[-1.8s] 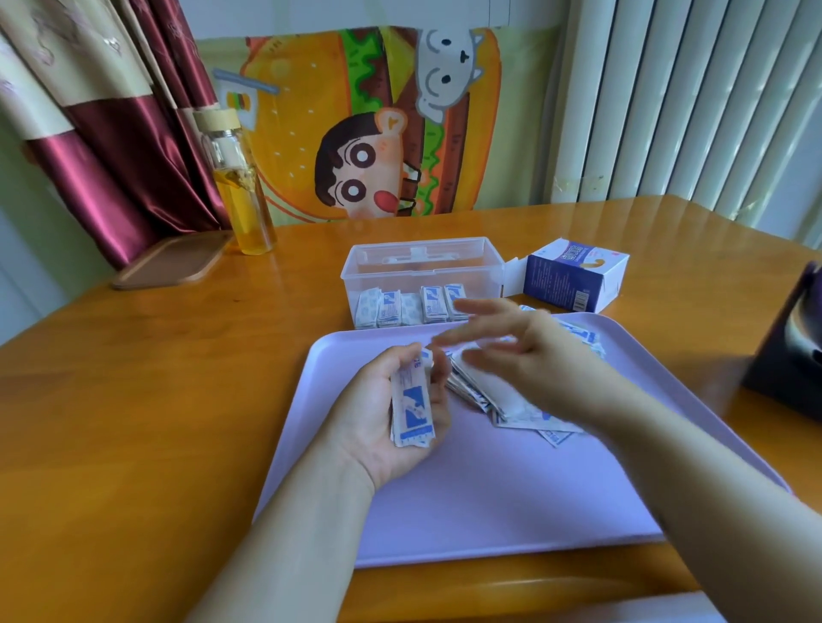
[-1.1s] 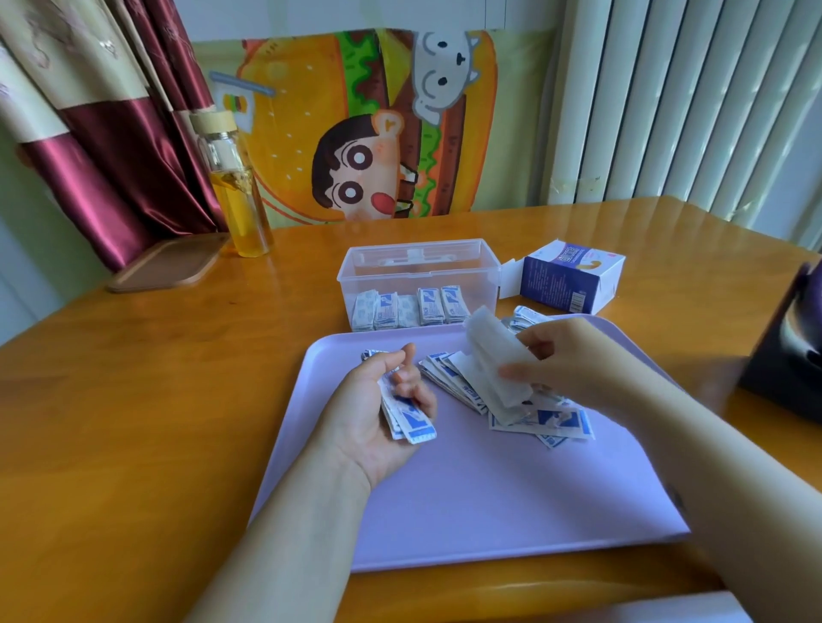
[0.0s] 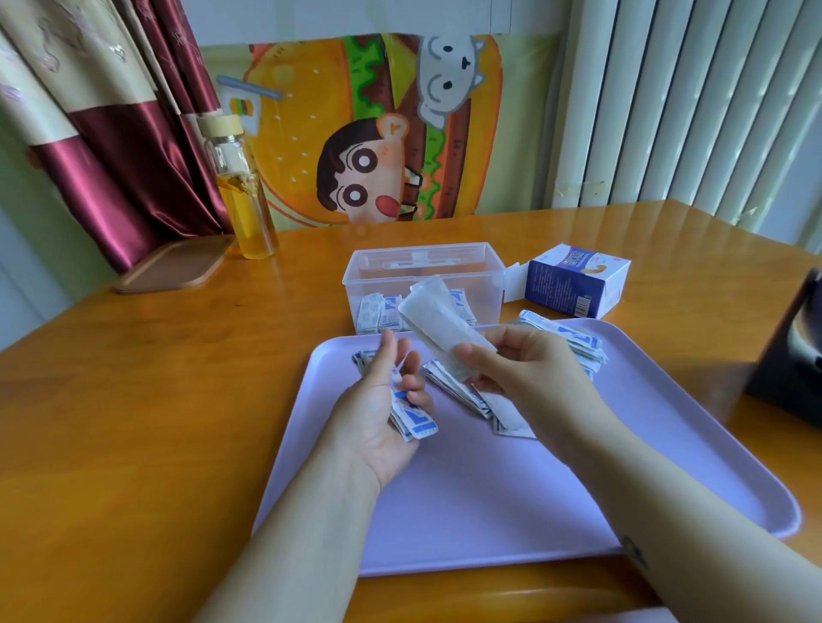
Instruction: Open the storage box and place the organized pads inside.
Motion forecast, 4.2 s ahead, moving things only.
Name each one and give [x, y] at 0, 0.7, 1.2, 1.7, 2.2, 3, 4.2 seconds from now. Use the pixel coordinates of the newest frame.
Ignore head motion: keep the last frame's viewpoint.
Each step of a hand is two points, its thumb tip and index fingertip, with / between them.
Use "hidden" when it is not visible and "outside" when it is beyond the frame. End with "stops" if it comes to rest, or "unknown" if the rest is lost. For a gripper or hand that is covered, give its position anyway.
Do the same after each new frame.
stack of blue-and-white bandages: [402, 405] [424, 409] [394, 385] [393, 390] [392, 393] [407, 389] [455, 370]
white-backed wrapped bandage: hidden hidden [503, 415] [490, 413] [468, 364] [437, 380] hidden
left hand: [396, 326]/[417, 341] [444, 357]/[455, 354] [397, 349]/[400, 345] [395, 353]/[396, 344] [406, 346]/[399, 345] [425, 329]/[444, 327] [488, 384]/[503, 386]
right hand: [456, 350]/[459, 363] [419, 466]/[400, 326] [475, 407]/[487, 359] [482, 393]/[470, 344] [469, 352]/[466, 327] [446, 384]/[430, 377] [465, 348]/[441, 309]

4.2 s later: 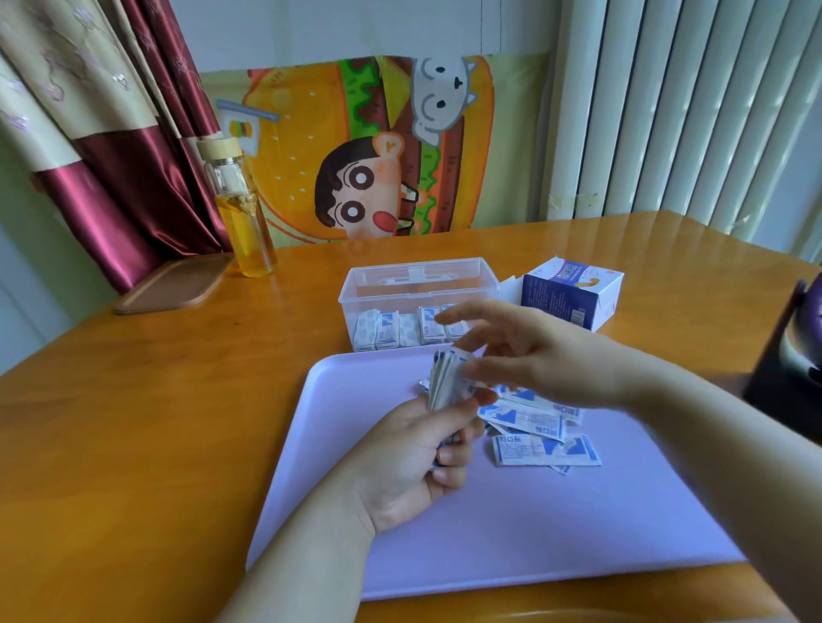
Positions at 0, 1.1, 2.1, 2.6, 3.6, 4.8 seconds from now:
stack of blue-and-white bandages: [448, 389] [451, 222] [477, 316] stops
stack of blue-and-white bandages: hidden hidden hidden hidden [558, 353] [546, 339]
left hand: [481, 402]/[496, 404] [463, 195]/[478, 201] [460, 299]/[480, 301] [473, 307]/[477, 317] [462, 310]/[479, 309] [452, 310]/[472, 303]
right hand: [458, 366]/[434, 329] [464, 182]/[440, 166] [470, 281]/[465, 279] [481, 266]/[466, 269] [483, 279]/[466, 295] [543, 351]/[549, 339]

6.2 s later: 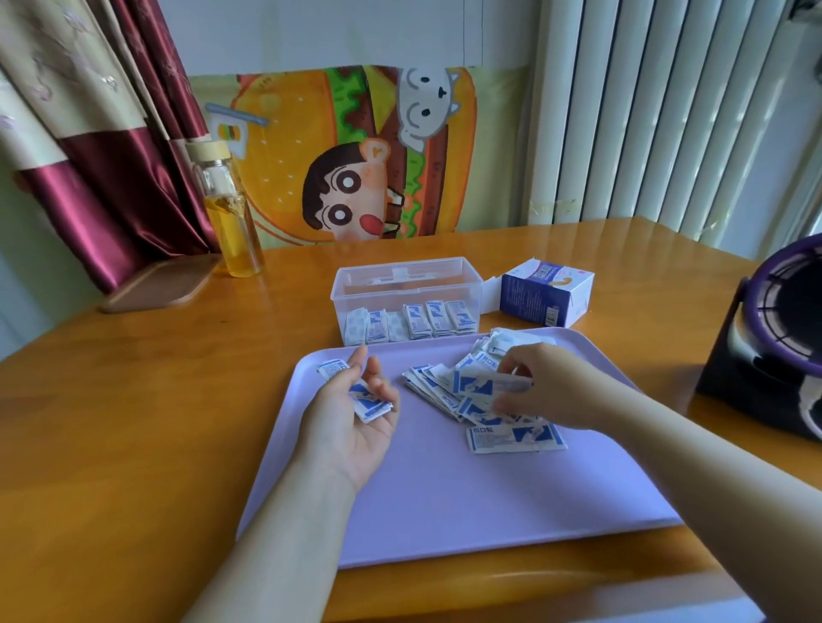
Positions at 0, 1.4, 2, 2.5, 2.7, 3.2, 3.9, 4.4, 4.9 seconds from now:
stack of blue-and-white bandages: [360, 394] [400, 372] [377, 390] [410, 406] [419, 401] [393, 406] [387, 407] [389, 408] [397, 418]
blue-and-white wrapped bandage: [515, 438] [515, 438] [515, 438] [515, 438] [515, 438] [510, 437] [489, 426] [497, 434] [496, 435]
left hand: [365, 359]/[374, 344] [409, 334]/[439, 327] [379, 344]/[382, 349] [410, 334]/[451, 345] [422, 349]/[453, 345] [398, 360]/[409, 352] [387, 370]/[383, 352] [386, 356]/[391, 354] [375, 352]/[393, 350]
right hand: [488, 402]/[500, 385] [407, 361]/[416, 358] [482, 388]/[490, 352] [431, 360]/[439, 362] [409, 366]/[430, 373] [513, 455]/[506, 424] [467, 422]/[507, 416] [469, 436]/[476, 400] [469, 438]/[482, 408]

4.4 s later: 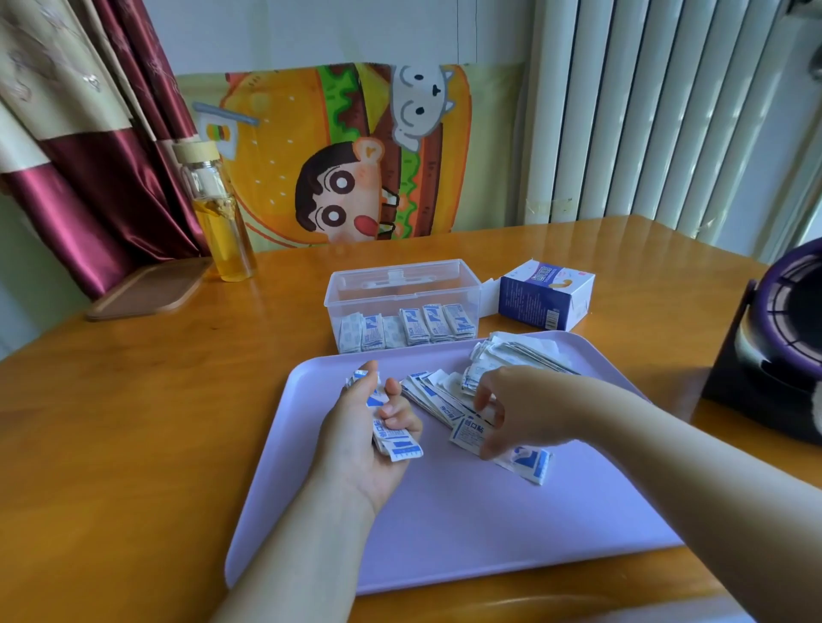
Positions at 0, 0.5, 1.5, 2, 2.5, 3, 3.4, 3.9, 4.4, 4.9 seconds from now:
stack of blue-and-white bandages: [387, 419] [395, 429] [424, 431] [432, 413] [418, 288] [433, 237] [451, 274] [463, 319] [461, 318] [457, 312]
left hand: [382, 365]/[388, 363] [371, 361]/[390, 358] [442, 389]/[453, 378] [458, 396]/[467, 398] [438, 301]/[441, 307] [438, 226]/[444, 231] [444, 282]/[444, 270] [455, 308]/[461, 309] [449, 305]/[460, 316] [449, 271]/[465, 277]
right hand: [470, 448]/[477, 409] [470, 450]/[483, 416] [420, 515]/[392, 332] [419, 482]/[378, 377] [415, 297]/[392, 262] [443, 209]/[442, 204] [449, 257]/[445, 248] [451, 283]/[447, 269] [464, 250]/[448, 257] [508, 335]/[513, 339]

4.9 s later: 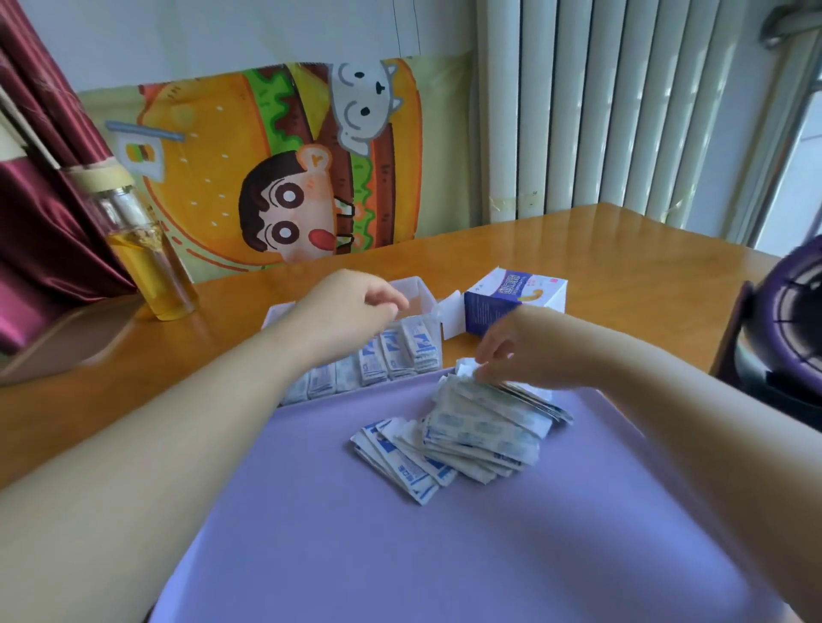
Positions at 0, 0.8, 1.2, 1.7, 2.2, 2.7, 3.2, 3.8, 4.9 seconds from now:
small bunch of blue-and-white bandages: [524, 393] [370, 372] [354, 390] [348, 389] [289, 391] [298, 406] [237, 384] [319, 410] [319, 384]
pale patterned bandage strips: hidden hidden hidden [374, 383] [314, 509] stops
left hand: [396, 301]/[416, 305] [383, 353]/[418, 354] [363, 390]/[379, 375] [349, 387]/[357, 375] [310, 390]/[317, 374] [321, 411]/[329, 389] [249, 362]/[264, 353] [321, 371]/[378, 378] [348, 386]/[378, 394]
right hand: [473, 370]/[481, 371] [360, 372]/[365, 365] [355, 397]/[377, 355] [380, 388]/[376, 381] [281, 378]/[302, 373] [324, 390]/[326, 393] [312, 455]/[328, 445] [295, 383]/[312, 342] [331, 359]/[318, 347]

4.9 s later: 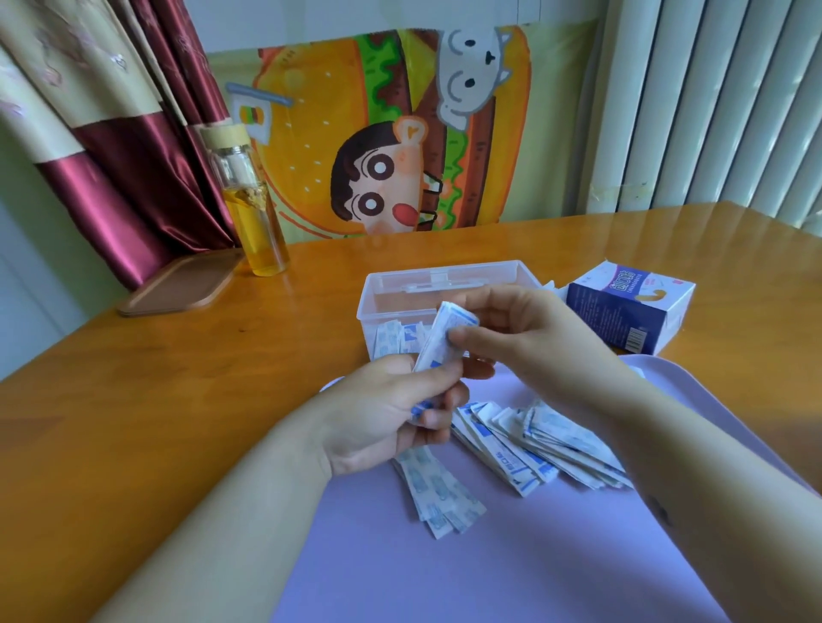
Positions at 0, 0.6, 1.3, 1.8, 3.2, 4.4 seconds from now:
small bunch of blue-and-white bandages: [441, 356] [483, 241] [518, 323] stops
bunch of pale patterned bandages: [578, 439] [578, 439] [578, 439] [578, 439] [632, 321] [515, 344]
left hand: [470, 362]/[493, 375] [481, 236]/[478, 235] [476, 326]/[473, 331] [487, 263]/[486, 275] [584, 412]/[583, 408] [470, 372]/[466, 364]
right hand: [448, 332]/[438, 319] [495, 208]/[487, 184] [515, 271]/[496, 273] [534, 245]/[518, 245] [646, 342]/[642, 365] [521, 336]/[526, 378]

